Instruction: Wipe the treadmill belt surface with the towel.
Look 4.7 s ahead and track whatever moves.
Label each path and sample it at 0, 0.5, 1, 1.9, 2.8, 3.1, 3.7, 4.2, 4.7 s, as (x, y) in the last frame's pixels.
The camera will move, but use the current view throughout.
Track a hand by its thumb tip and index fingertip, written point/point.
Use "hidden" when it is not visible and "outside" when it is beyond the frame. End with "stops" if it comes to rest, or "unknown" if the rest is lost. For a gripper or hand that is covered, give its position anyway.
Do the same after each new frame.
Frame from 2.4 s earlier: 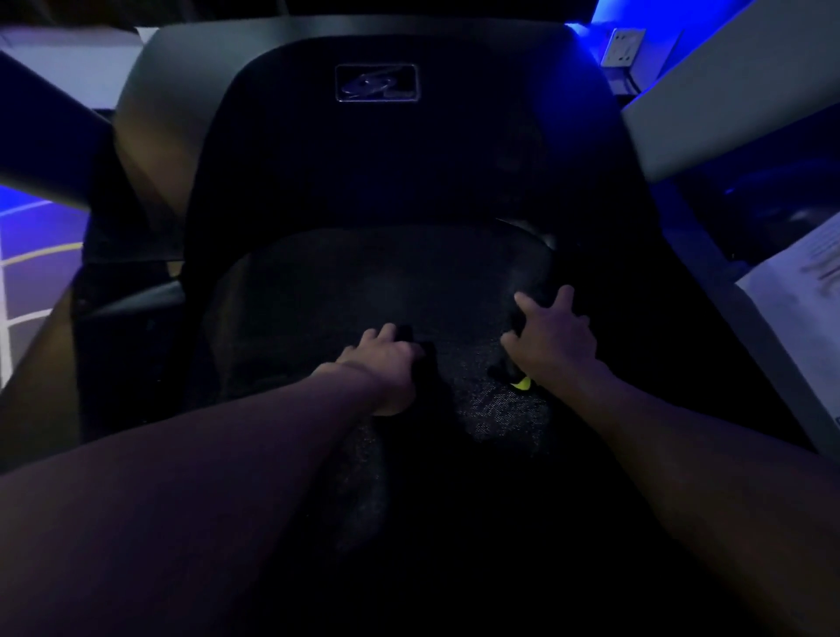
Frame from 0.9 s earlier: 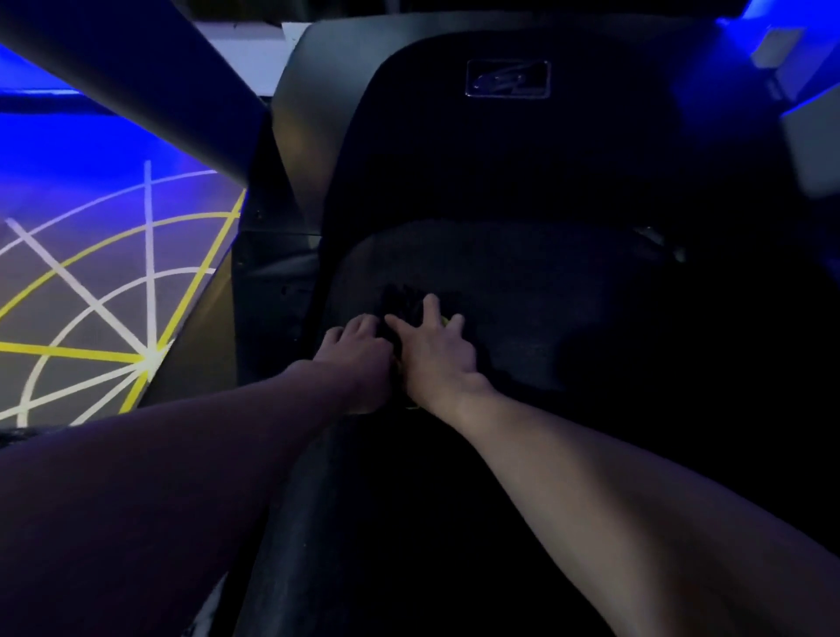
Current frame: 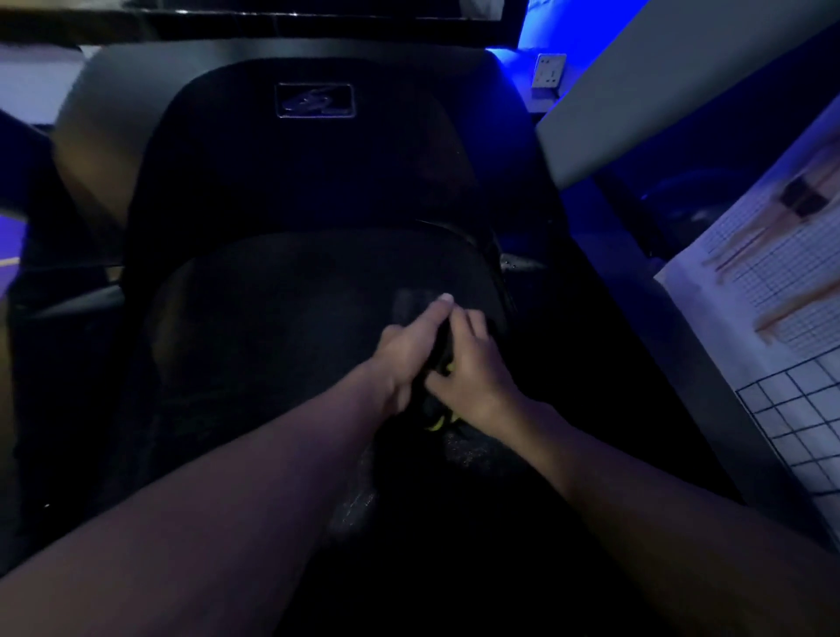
dark gray and yellow towel: (437, 365) (315, 416) (299, 406) (270, 425) (341, 387) (374, 383) (509, 304) (481, 324) (433, 322)
left hand: (455, 297)/(444, 334) (267, 374)/(309, 383) (266, 334)/(320, 347) (213, 284)/(275, 311) (323, 377)/(342, 338) (341, 376)/(340, 339) (381, 447)/(356, 377) (360, 456)/(342, 382) (255, 432)/(248, 386)
right hand: (423, 375)/(437, 306) (328, 378)/(316, 388) (275, 337)/(294, 328) (252, 349)/(285, 269) (392, 338)/(395, 323) (386, 323)/(341, 368) (477, 333)/(502, 316) (467, 357)/(483, 335) (427, 361)/(443, 341)

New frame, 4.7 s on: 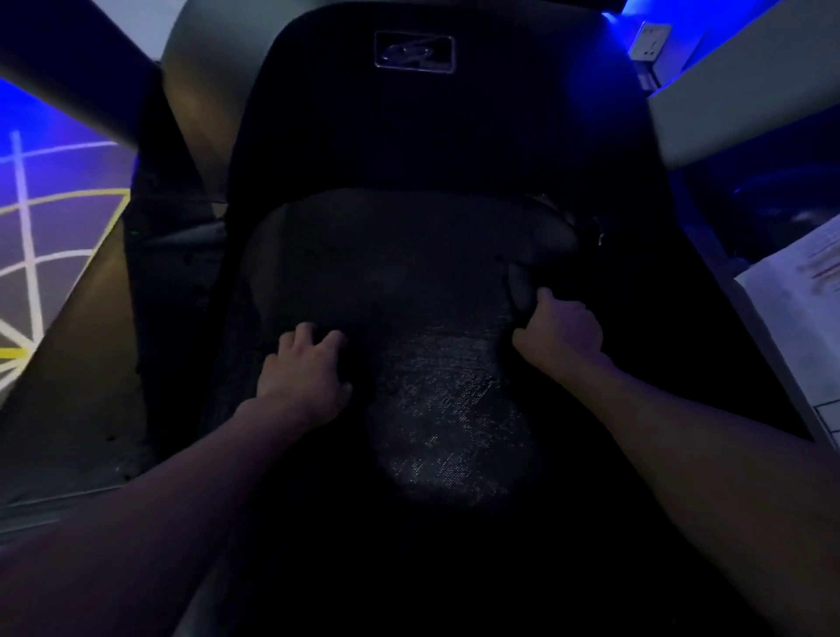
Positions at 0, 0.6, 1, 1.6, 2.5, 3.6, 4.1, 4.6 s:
dark gray and yellow towel: (532, 294) (225, 289) (225, 303) (421, 306) (576, 331) (222, 349) (246, 362) (347, 350)
left hand: (350, 381)/(343, 336) (213, 463)/(207, 449) (272, 436)/(254, 406) (443, 430)/(446, 395) (428, 437)/(435, 395) (311, 532)/(263, 454) (311, 530)/(262, 448) (336, 533)/(325, 433)
right hand: (522, 333)/(538, 315) (208, 331)/(228, 302) (230, 343)/(226, 295) (429, 346)/(421, 302) (556, 369)/(574, 322) (215, 418)/(195, 354) (241, 403)/(232, 371) (344, 394)/(326, 364)

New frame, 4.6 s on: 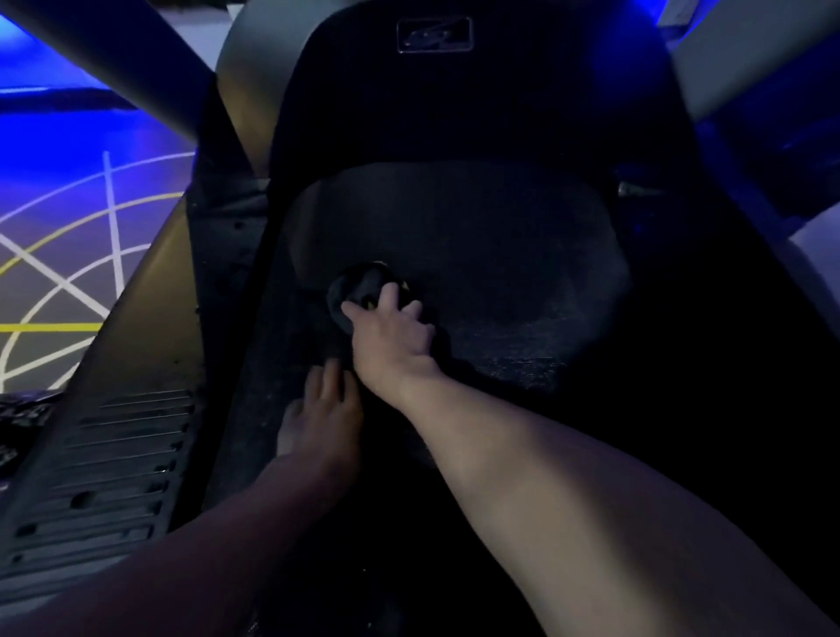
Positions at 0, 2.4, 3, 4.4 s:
dark gray and yellow towel: (367, 292) (275, 335) (494, 333) (332, 355)
left hand: (360, 450)/(350, 364) (298, 487)/(286, 446) (456, 505)/(419, 428) (264, 551)/(284, 496)
right hand: (366, 330)/(350, 307) (270, 383)/(260, 357) (484, 390)/(469, 336) (299, 418)/(315, 368)

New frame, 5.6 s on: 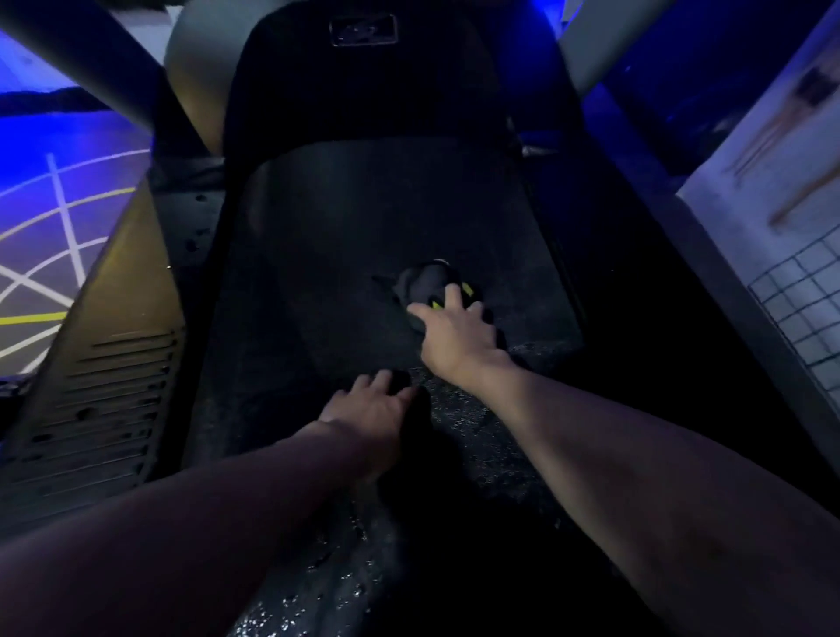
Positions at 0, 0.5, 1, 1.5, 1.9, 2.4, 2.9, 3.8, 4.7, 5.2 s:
dark gray and yellow towel: (430, 289) (554, 291) (555, 313) (548, 311) (424, 323) (245, 337) (221, 354) (558, 338) (497, 366) (274, 390)
left hand: (397, 437)/(419, 385) (450, 493)/(433, 380) (417, 502)/(403, 392) (367, 503)/(354, 397) (347, 504)/(302, 415) unknown
right hand: (430, 341)/(412, 308) (544, 352)/(542, 296) (550, 367)/(543, 318) (528, 350)/(538, 310) (397, 360)/(409, 319) (201, 405)/(225, 343) (210, 402)/(201, 375) (550, 388)/(542, 336) (473, 409)/(477, 364) (252, 453)/(260, 404)

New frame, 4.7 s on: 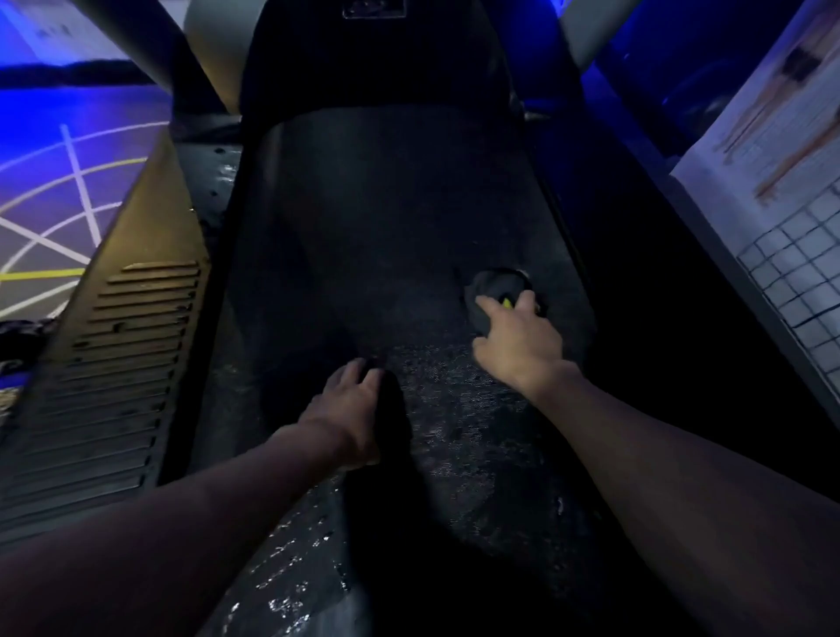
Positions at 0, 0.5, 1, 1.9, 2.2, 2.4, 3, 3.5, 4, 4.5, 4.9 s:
dark gray and yellow towel: (499, 296) (293, 311) (225, 327) (535, 321) (592, 340) (580, 352) (401, 361) (213, 379) (222, 386) (435, 389) (549, 386)
left hand: (380, 461)/(383, 370) (260, 517)/(259, 419) (288, 514)/(265, 429) (504, 511)/(491, 394) (478, 507)/(452, 398) (462, 501)/(417, 405) (312, 533)/(264, 465) (272, 582)/(251, 481) (305, 578)/(240, 489) (417, 606)/(344, 469) (423, 590)/(428, 469)
right hand: (476, 334)/(480, 296) (272, 366)/(278, 326) (212, 374)/(201, 348) (534, 370)/(521, 324) (586, 387)/(582, 335) (561, 398)/(559, 349) (370, 412)/(375, 362) (195, 461)/(197, 383) (213, 436)/(205, 426) (445, 458)/(411, 411) (550, 451)/(527, 398)

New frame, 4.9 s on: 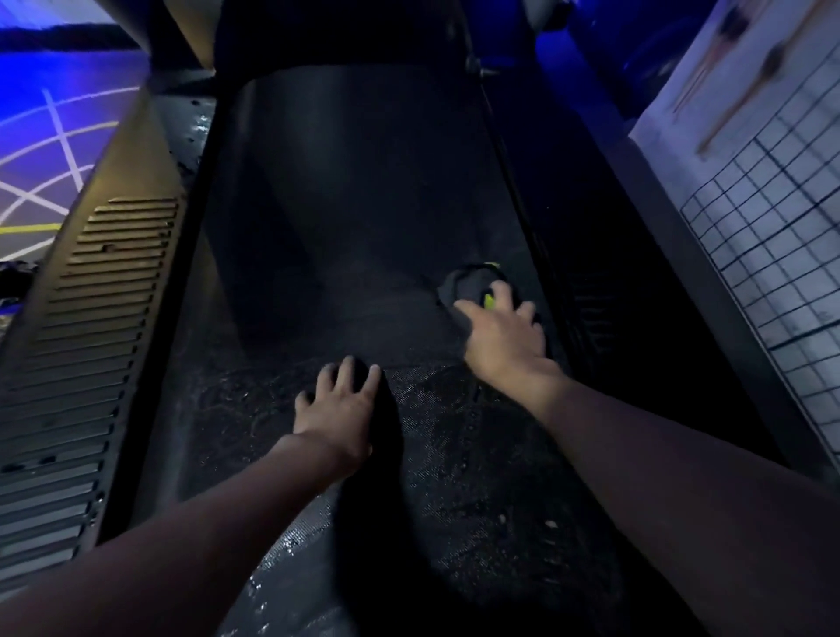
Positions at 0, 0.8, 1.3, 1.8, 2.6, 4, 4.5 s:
dark gray and yellow towel: (475, 292) (513, 305) (304, 316) (182, 336) (421, 331) (269, 366) (169, 402)
left hand: (366, 449)/(374, 359) (365, 444)/(332, 370) (255, 493)/(217, 411) (233, 472)/(233, 423) (423, 484)/(386, 393) (201, 550)/(217, 492) (210, 578)/(214, 524)
right hand: (475, 344)/(458, 303) (483, 346)/(499, 305) (266, 367)/(281, 320) (174, 389)/(162, 350) (419, 381)/(408, 330) (232, 434)/(247, 386) (160, 463)/(148, 426)

